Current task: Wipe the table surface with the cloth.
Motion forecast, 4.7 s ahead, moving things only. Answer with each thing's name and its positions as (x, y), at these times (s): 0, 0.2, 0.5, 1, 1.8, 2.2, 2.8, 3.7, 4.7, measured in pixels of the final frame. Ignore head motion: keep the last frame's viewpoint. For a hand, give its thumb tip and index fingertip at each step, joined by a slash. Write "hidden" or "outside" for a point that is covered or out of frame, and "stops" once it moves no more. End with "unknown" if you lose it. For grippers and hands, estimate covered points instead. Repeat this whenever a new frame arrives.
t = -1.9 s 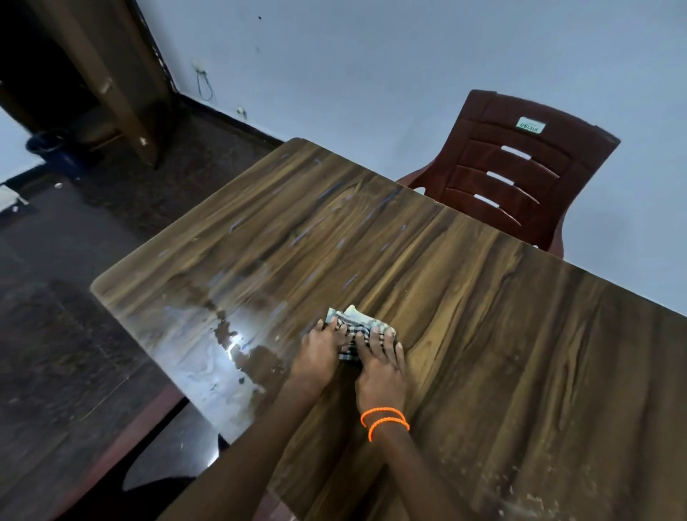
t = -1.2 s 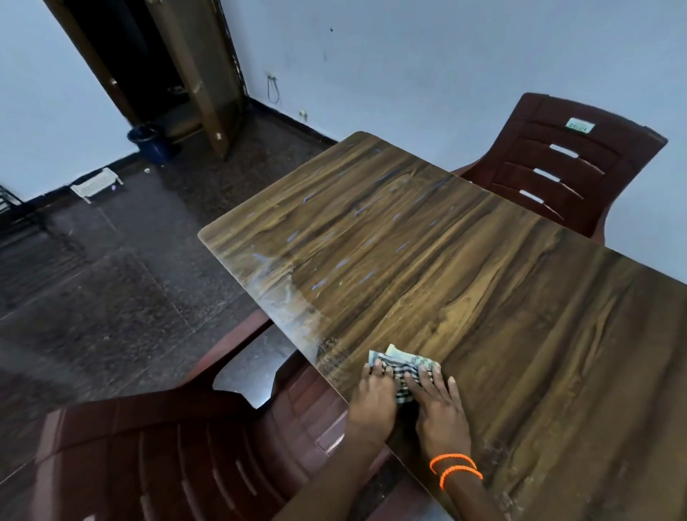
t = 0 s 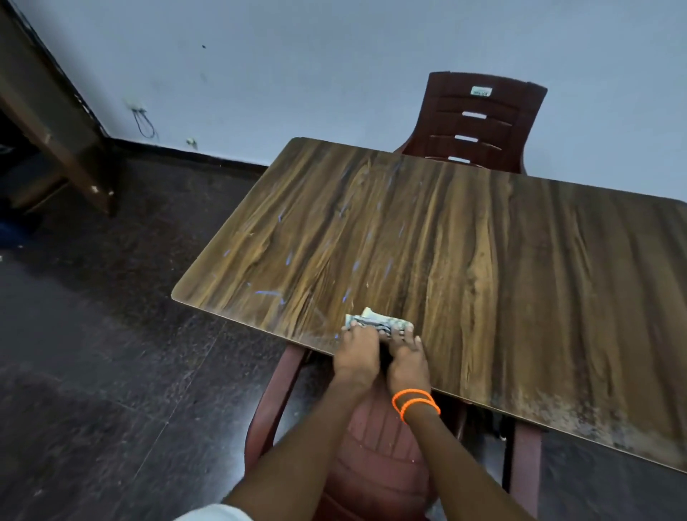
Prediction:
black and white checkered cloth: (379, 328) (353, 345) (375, 342) (327, 323) (322, 314) (387, 310) (346, 288) (356, 265) (391, 239)
left hand: (373, 352)/(368, 346) (337, 347)/(336, 346) (360, 348)/(361, 348) (310, 324)/(324, 318) (305, 313)/(315, 311) (358, 330)/(366, 324) (321, 297)/(332, 304) (335, 272)/(345, 278) (365, 255)/(367, 250)
right hand: (402, 357)/(391, 333) (373, 379)/(351, 365) (397, 374)/(381, 358) (336, 355)/(333, 335) (329, 343)/(326, 327) (389, 341)/(390, 327) (342, 313)/(346, 298) (354, 286)/(358, 274) (391, 266)/(394, 249)

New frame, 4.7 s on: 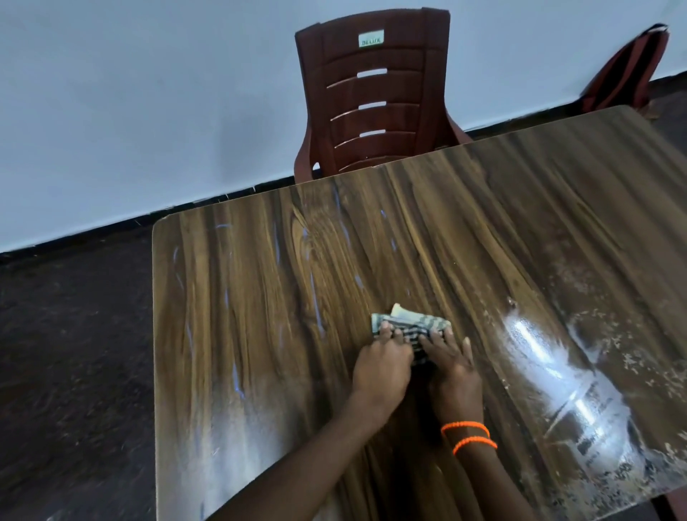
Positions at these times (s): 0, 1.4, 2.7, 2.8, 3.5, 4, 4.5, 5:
black and white checkered cloth: (412, 331) (347, 263) (399, 197) (398, 183) (302, 192) (344, 209) (258, 212) (297, 229)
left hand: (399, 379)/(395, 367) (334, 275)/(338, 274) (386, 199)/(385, 203) (384, 186)/(385, 190) (288, 202)/(293, 204) (329, 218)/(333, 222) (239, 232)/(251, 219) (278, 239)/(284, 241)
right hand: (438, 371)/(422, 340) (367, 286)/(355, 270) (415, 215)/(411, 201) (412, 196)/(408, 184) (322, 199)/(311, 189) (370, 229)/(356, 212) (282, 222)/(266, 211) (318, 246)/(311, 232)

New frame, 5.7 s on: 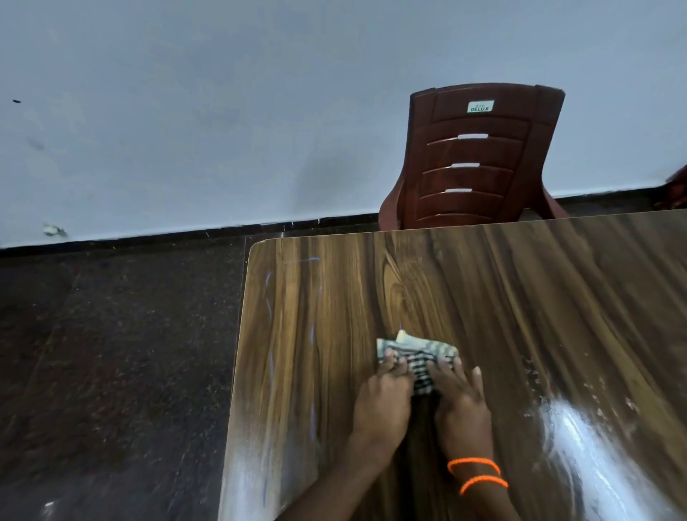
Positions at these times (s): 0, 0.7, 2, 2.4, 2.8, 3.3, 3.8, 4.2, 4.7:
black and white checkered cloth: (418, 360) (401, 415) (396, 460) outside outside outside outside outside outside
left hand: (402, 383)/(410, 381) (387, 453)/(404, 444) (368, 476)/(375, 453) outside outside outside outside outside outside
right hand: (446, 404)/(429, 369) (429, 461)/(414, 421) (424, 508)/(408, 466) outside outside outside outside outside outside

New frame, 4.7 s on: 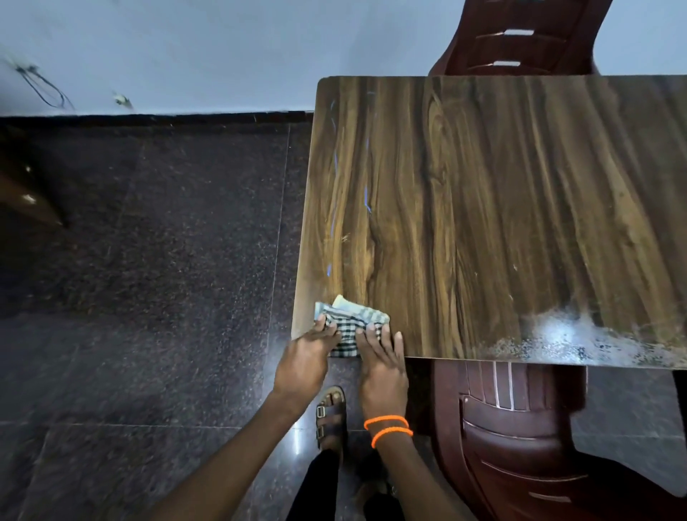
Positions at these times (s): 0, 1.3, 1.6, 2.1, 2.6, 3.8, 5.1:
black and white checkered cloth: (350, 325) (363, 275) (320, 274) (382, 261) (326, 256) (375, 205) (351, 141)
left hand: (314, 353)/(340, 338) (339, 287)/(348, 287) (301, 290)/(309, 291) (363, 277)/(366, 277) (308, 282)/(324, 270) (359, 221)/(368, 219) (338, 141)/(340, 147)
right hand: (370, 362)/(359, 333) (382, 299)/(377, 282) (336, 299)/(331, 282) (396, 290)/(395, 272) (351, 284)/(337, 265) (394, 229)/(387, 217) (364, 168)/(359, 153)

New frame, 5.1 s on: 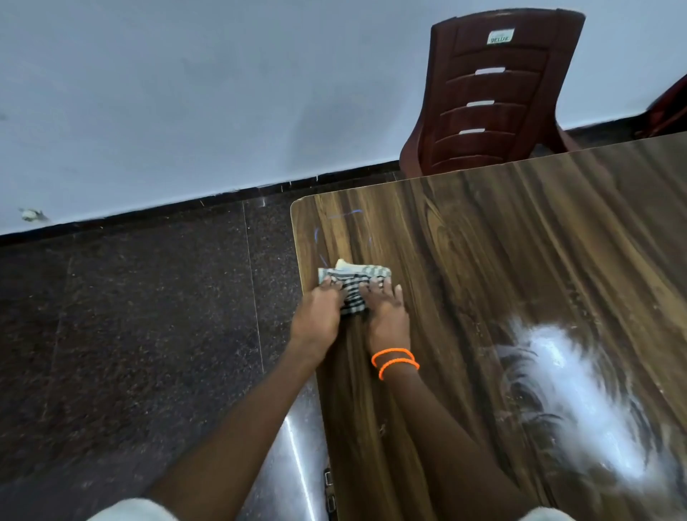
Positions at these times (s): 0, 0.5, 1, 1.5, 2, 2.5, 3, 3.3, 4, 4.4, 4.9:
black and white checkered cloth: (353, 286) (396, 328) (331, 260) (384, 251) (322, 233) (375, 227) (330, 197) (308, 208) (323, 310) (351, 403) (433, 499)
left hand: (340, 295)/(342, 296) (378, 345)/(386, 343) (310, 276)/(322, 274) (362, 254)/(373, 259) (303, 250)/(314, 243) (352, 238)/(364, 240) (310, 216)/(322, 212) (290, 230)/(302, 222) (302, 330)/(314, 328) (333, 428)/(343, 421) outside/(421, 520)
right hand: (376, 315)/(364, 293) (423, 369)/(408, 338) (356, 272)/(344, 261) (409, 278)/(398, 257) (347, 242)/(332, 233) (400, 249)/(387, 233) (356, 203)/(338, 188) (332, 211)/(313, 197) (360, 326)/(333, 305) (398, 428)/(360, 395) outside/(443, 506)

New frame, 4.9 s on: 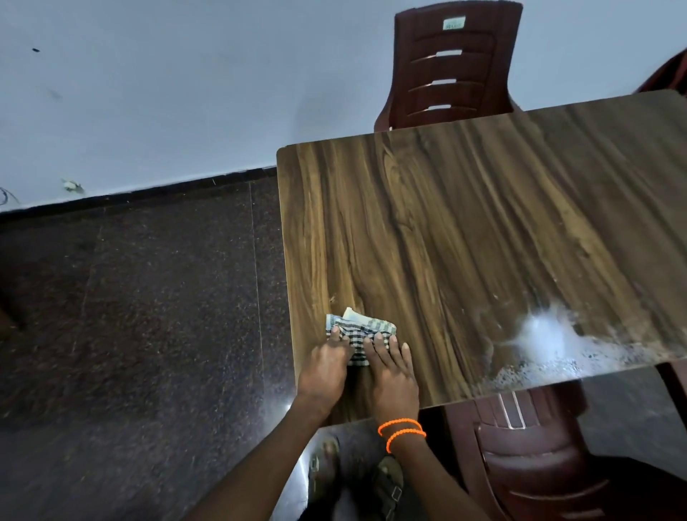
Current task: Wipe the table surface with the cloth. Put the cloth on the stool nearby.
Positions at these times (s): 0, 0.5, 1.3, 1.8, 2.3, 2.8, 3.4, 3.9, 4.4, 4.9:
black and white checkered cloth: (361, 335) (364, 391) (354, 421) (383, 454) outside outside outside outside outside outside
left hand: (339, 354)/(352, 352) (334, 413)/(348, 414) (325, 448)/(316, 468) (359, 449)/(359, 446) (463, 490)/(461, 469) outside outside outside outside outside
right hand: (381, 372)/(369, 344) (385, 439)/(373, 403) (379, 434)/(389, 432) (412, 474)/(423, 466) outside outside outside outside outside outside

